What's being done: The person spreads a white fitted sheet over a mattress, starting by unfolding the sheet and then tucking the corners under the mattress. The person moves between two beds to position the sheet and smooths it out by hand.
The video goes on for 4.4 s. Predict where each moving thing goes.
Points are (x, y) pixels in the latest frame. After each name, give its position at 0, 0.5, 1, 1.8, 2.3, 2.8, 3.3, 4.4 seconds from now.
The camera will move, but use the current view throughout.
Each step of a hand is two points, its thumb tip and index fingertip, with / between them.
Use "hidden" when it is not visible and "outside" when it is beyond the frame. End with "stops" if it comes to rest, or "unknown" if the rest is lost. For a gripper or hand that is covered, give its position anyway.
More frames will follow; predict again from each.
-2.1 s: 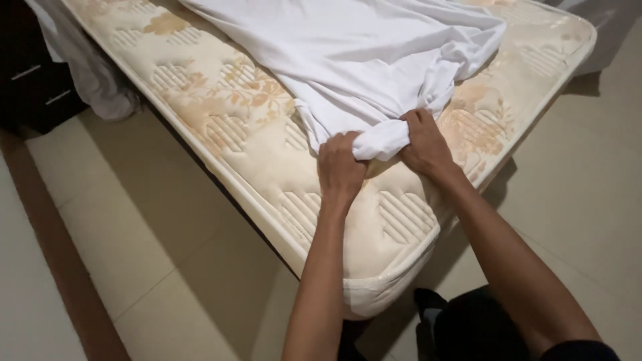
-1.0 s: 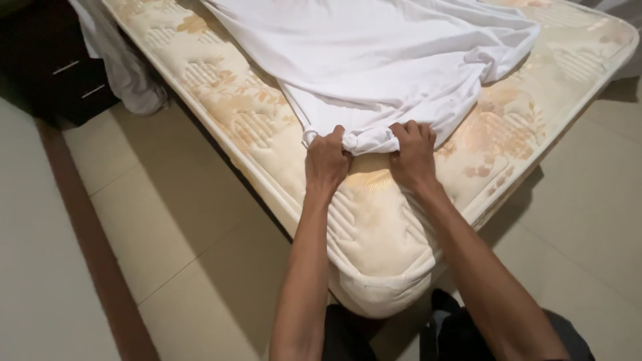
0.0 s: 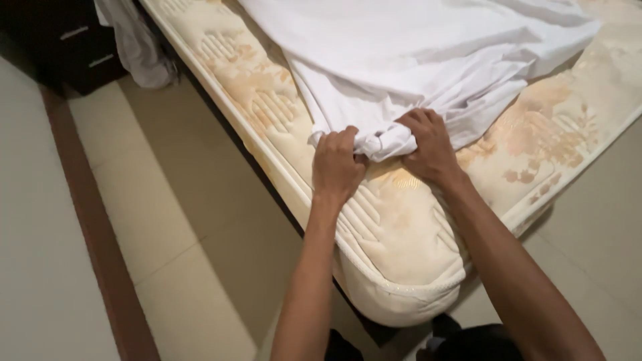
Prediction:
white fitted sheet: (406, 55) (431, 94) (435, 124) (437, 138) (428, 156) (406, 156) (397, 164) (415, 177)
left hand: (361, 153)/(357, 136) (381, 161)/(361, 148) (400, 203)/(384, 198) (413, 227)/(389, 212) (408, 232)/(390, 217) (394, 236)/(388, 215) (400, 240)/(379, 215) (386, 237)/(394, 223)
right hand: (403, 148)/(396, 123) (403, 153)/(406, 129) (434, 185)/(429, 168) (447, 211)/(454, 196) (443, 212)/(459, 201) (451, 205)/(462, 196) (446, 217)/(458, 201) (458, 219)/(462, 208)

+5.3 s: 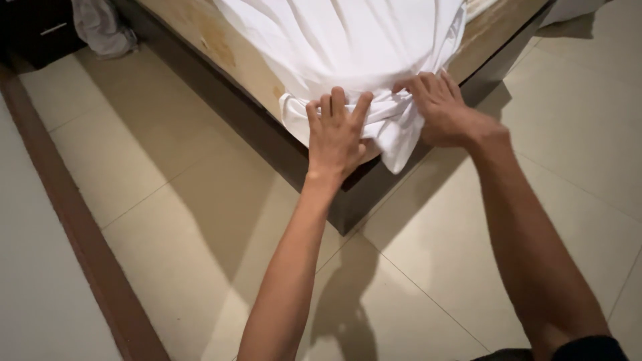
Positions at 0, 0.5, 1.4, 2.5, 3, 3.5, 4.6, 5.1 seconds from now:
white fitted sheet: (356, 55) (364, 51) (363, 55) (413, 37) (387, 14) outside outside outside
left hand: (356, 137)/(366, 95) (350, 116)/(358, 100) (369, 120)/(363, 99) (507, 99)/(509, 48) (498, 66)/(500, 18) outside outside outside
right hand: (435, 128)/(396, 88) (393, 110)/(391, 99) (419, 92)/(423, 68) (541, 90)/(579, 48) (580, 92)/(624, 43) outside outside outside

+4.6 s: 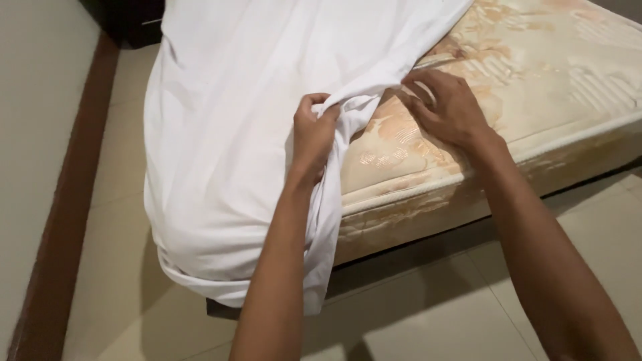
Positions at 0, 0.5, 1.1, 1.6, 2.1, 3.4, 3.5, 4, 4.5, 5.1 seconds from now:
white fitted sheet: (256, 105) (271, 98) (259, 111) (271, 124) (303, 132) (327, 33) (329, 32) (331, 42) (355, 88) (361, 99)
left hand: (336, 104)/(333, 98) (381, 126)/(350, 111) (359, 121)/(353, 124) (395, 140)/(387, 146) (544, 192)/(521, 187) (521, 123)/(500, 83) (522, 125)/(501, 85) (528, 119)/(507, 85) (556, 101)/(518, 59) (551, 83)/(515, 57)
right hand: (408, 98)/(408, 78) (417, 103)/(412, 90) (390, 112)/(387, 79) (436, 122)/(431, 113) (583, 162)/(574, 157) (523, 84)/(536, 64) (519, 81)/(534, 61) (547, 67)/(538, 55) (556, 69)/(541, 49) (568, 76)/(562, 55)

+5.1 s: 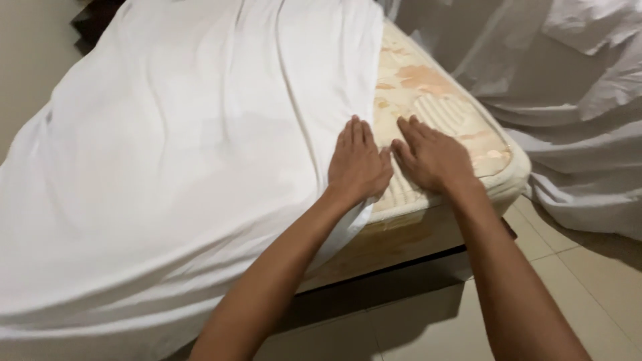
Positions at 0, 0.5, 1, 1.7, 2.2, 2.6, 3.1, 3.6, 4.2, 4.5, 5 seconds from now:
white fitted sheet: (201, 165) (207, 130) (208, 119) (217, 143) (245, 155) (255, 148) (247, 141) (254, 143) (251, 140) (246, 138) (268, 130)
left hand: (388, 147)/(362, 122) (379, 164)/(361, 125) (374, 150)/(360, 143) (399, 120)/(378, 114) (382, 119)/(378, 106) (404, 116)/(407, 114) (419, 119)/(408, 125) (421, 125)/(411, 133) (424, 138)/(409, 118) (403, 141)/(401, 139) (486, 156)/(441, 152)
right hand: (396, 142)/(403, 120) (409, 159)/(417, 135) (381, 126)/(368, 106) (389, 97)/(377, 94) (403, 92)/(394, 79) (407, 94)/(400, 91) (431, 105)/(423, 97) (431, 112)/(440, 107) (435, 109)/(432, 106) (430, 101)/(448, 126) (474, 91)/(477, 123)

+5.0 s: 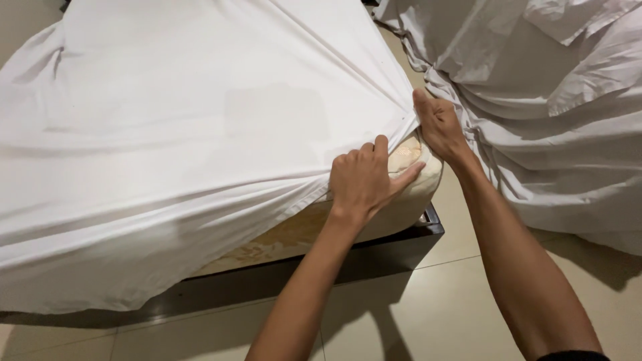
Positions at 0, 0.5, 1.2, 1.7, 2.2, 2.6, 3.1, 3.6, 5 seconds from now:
white fitted sheet: (191, 130) (201, 133) (200, 123) (234, 153) (273, 158) (270, 183) (256, 208) (209, 221) (244, 238)
left hand: (421, 165)/(379, 157) (408, 146)/(388, 151) (399, 136)/(378, 111) (409, 130)/(388, 109) (422, 148)/(371, 129) (418, 163)/(367, 144) (406, 182)/(382, 173) (401, 198)/(382, 193) (353, 231)/(360, 216)
right hand: (419, 92)/(423, 126) (419, 102)/(420, 129) (383, 110)/(383, 86) (398, 117)/(386, 97) (413, 120)/(386, 108) (420, 131)/(397, 118) (418, 185)/(413, 173) (400, 183)/(399, 178) (420, 225)/(428, 195)

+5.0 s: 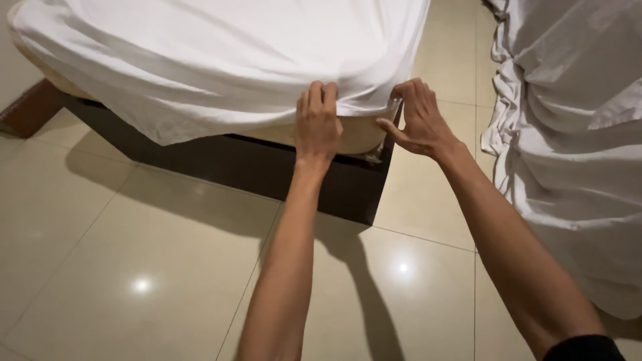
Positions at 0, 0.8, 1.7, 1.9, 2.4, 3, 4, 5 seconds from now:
white fitted sheet: (231, 58) (238, 62) (245, 74) (245, 73) (248, 75) (256, 81) (250, 64) (249, 39)
left hand: (323, 107)/(332, 93) (324, 108)/(330, 103) (328, 127)/(329, 129) (326, 129)/(328, 132) (325, 128)/(328, 135) (334, 135)/(334, 131) (360, 97)/(345, 62) (344, 99)/(346, 59)
right hand: (379, 121)/(395, 94) (401, 97)/(400, 92) (396, 108)/(403, 114) (395, 114)/(404, 119) (399, 115)/(405, 120) (403, 116)/(408, 118) (369, 95)/(376, 60) (387, 62)/(383, 55)

